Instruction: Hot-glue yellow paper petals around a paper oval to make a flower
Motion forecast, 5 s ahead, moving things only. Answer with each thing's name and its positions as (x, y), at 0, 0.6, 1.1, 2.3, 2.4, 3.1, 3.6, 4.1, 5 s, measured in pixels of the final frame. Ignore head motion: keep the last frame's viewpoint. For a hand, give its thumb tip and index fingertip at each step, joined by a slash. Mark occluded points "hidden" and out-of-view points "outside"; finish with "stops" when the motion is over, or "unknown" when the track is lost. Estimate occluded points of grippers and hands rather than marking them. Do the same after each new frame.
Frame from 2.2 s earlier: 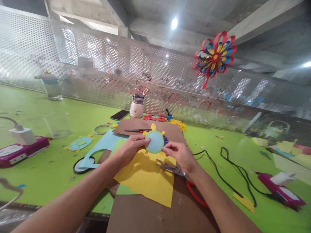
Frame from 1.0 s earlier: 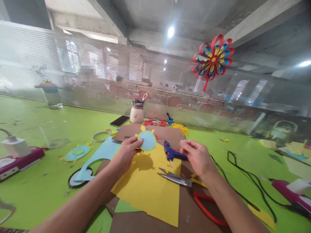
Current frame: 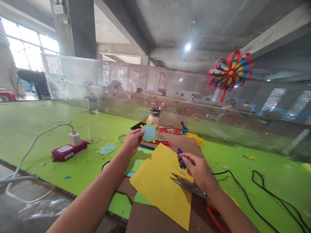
light blue paper oval with yellow petals and brown back: (149, 133) (155, 136) (157, 138) (164, 143) (167, 145) (172, 150) (171, 151) stops
left hand: (147, 131)/(146, 131) (152, 134)/(152, 134) (153, 135)/(154, 136) (162, 141)/(160, 140) (164, 143)/(163, 142) (169, 147)/(168, 146) (170, 149)/(168, 148) (169, 151)/(167, 150) (171, 150)/(170, 147)
right hand: (183, 158)/(179, 157) (182, 159)/(183, 166) (184, 156)/(187, 167) (179, 157)/(176, 159) (177, 159)/(174, 158) (174, 163)/(172, 164) (174, 164)/(173, 166) (174, 164)/(174, 167) (176, 164)/(172, 165)

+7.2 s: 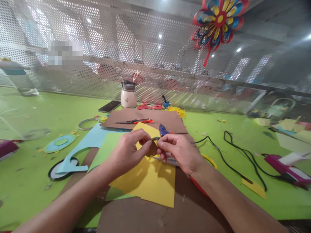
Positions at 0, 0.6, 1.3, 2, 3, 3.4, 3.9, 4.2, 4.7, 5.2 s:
light blue paper oval with yellow petals and brown back: (154, 144) (153, 148) (153, 148) (153, 148) (152, 159) stops
left hand: (150, 142)/(151, 146) (153, 141)/(151, 148) (152, 142)/(151, 148) (152, 143)/(154, 147) (155, 146)/(152, 151) (155, 145)/(152, 151) (155, 146)/(152, 152) (159, 148)/(153, 152) (156, 149)/(153, 152) (155, 147)/(151, 150)
right hand: (156, 142)/(159, 147) (156, 145)/(161, 149) (157, 144)/(161, 149) (158, 141)/(160, 146) (158, 143)/(156, 140) (157, 142)/(159, 146) (157, 143)/(158, 146) (156, 144)/(157, 146) (156, 143)/(156, 143) (156, 146)/(156, 133)

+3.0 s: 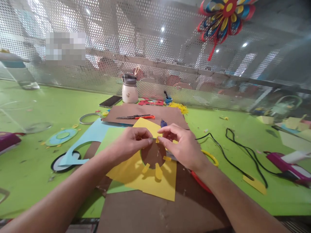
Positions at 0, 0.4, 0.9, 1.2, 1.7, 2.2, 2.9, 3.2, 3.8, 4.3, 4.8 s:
light blue paper oval with yellow petals and brown back: (153, 153) (154, 154) (153, 155) (152, 155) (151, 156) (151, 154) (151, 152) (151, 154) (157, 135) (153, 132) (146, 118)
left hand: (156, 141)/(153, 146) (156, 140)/(153, 146) (156, 141)/(153, 147) (160, 143)/(154, 147) (157, 144)/(154, 147) (157, 142)/(152, 145) (156, 138)/(153, 145) (157, 140)/(155, 145) (133, 113)/(137, 124) (147, 128)/(151, 136) (143, 126)/(144, 126)
right hand: (160, 138)/(158, 135) (158, 137)/(160, 141) (158, 138)/(159, 142) (158, 139)/(158, 142) (157, 138)/(158, 138) (157, 142)/(157, 128) (162, 134)/(160, 131) (156, 142)/(156, 141) (168, 134)/(164, 134) (164, 140)/(153, 140) (167, 131)/(164, 123)

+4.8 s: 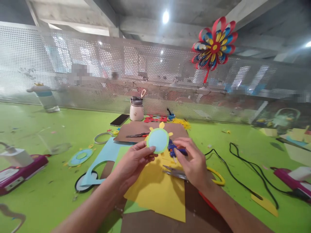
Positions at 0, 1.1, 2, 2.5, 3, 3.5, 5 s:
light blue paper oval with yellow petals and brown back: (158, 140) (162, 145) (159, 151) (159, 150) (156, 149) (164, 147) (162, 158)
left hand: (156, 147)/(156, 147) (158, 152)/(160, 153) (161, 150)/(164, 154) (160, 150)/(163, 150) (156, 148)/(152, 140) (150, 138)/(157, 142) (163, 152)/(166, 156)
right hand: (176, 151)/(173, 144) (168, 154)/(167, 157) (169, 167)/(168, 162) (169, 163)/(169, 161) (172, 154)/(170, 154) (173, 148)/(171, 147) (165, 157)/(164, 156)

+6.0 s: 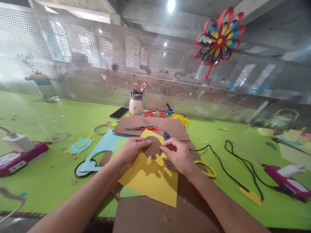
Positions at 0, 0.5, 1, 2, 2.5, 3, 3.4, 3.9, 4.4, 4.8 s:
light blue paper oval with yellow petals and brown back: (152, 148) (149, 147) (140, 138) (146, 147) (146, 147) (148, 150) (149, 152) stops
blue hot glue gun: (167, 137) (167, 137) (167, 137) (177, 136) (185, 125) (177, 139) stops
left hand: (155, 141)/(155, 144) (152, 140)/(151, 143) (142, 133)/(138, 137) (150, 141)/(151, 142) (150, 142)/(149, 144) (151, 144)/(152, 145) (152, 147)/(152, 148) (152, 147)/(153, 147) (153, 147)/(153, 147) (153, 147)/(150, 147)
right hand: (161, 148)/(163, 149) (166, 147)/(165, 150) (198, 152)/(201, 159) (177, 142)/(174, 136) (182, 131)/(180, 126) (178, 146)/(176, 152) (178, 147)/(176, 150) (178, 147)/(178, 154) (178, 147)/(180, 155) (178, 146)/(181, 155)

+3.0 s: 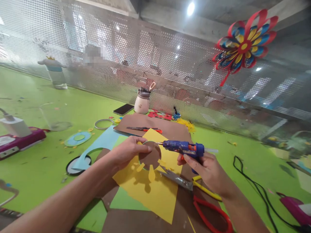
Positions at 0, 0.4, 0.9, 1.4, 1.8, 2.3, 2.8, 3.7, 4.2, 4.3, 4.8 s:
blue hot glue gun: (185, 149) (184, 150) (183, 151) (183, 151) (183, 151) (184, 151) (183, 151) (182, 151) (188, 143) (185, 144) (169, 148)
right hand: (186, 157)/(181, 163) (186, 159)/(182, 161) (185, 158)/(184, 166) (185, 159)/(186, 168) (186, 158)/(187, 168) (185, 158)/(186, 168) (184, 160)/(185, 167) (184, 159)/(184, 167) (187, 150)/(185, 146) (185, 149)/(182, 141) (180, 153)/(172, 144)

